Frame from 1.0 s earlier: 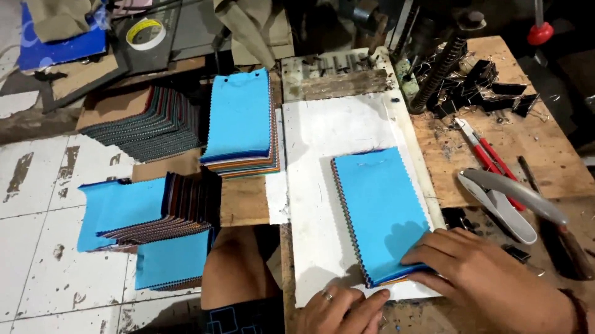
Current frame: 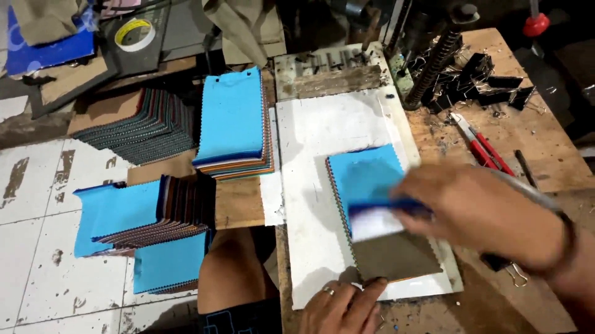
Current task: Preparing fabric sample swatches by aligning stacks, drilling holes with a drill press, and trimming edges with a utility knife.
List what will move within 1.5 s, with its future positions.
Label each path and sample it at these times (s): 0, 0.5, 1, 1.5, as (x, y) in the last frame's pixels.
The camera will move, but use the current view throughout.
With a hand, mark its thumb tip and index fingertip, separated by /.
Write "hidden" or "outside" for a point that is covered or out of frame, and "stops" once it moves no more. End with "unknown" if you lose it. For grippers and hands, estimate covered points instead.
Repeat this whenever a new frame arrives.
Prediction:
left hand: (371, 298)/(381, 279) (349, 291)/(345, 268) (356, 285)/(369, 288) (366, 271)/(366, 295)
right hand: (393, 215)/(387, 202) (391, 293)/(387, 265) (395, 279)/(391, 260) (520, 227)/(523, 209)

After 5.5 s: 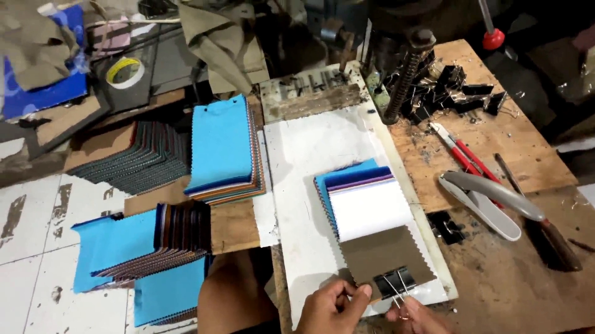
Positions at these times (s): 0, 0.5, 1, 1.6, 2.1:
blue-topped fabric swatch stack: (372, 230) (370, 227) (372, 222) (376, 228) (360, 232)
grey and white stapler: (486, 202) (486, 202) (486, 202) (475, 184) (390, 213)
left hand: (368, 287)/(358, 309) (357, 227)/(322, 192) (357, 265)/(356, 248) (346, 184)/(337, 182) (339, 193)/(336, 188)

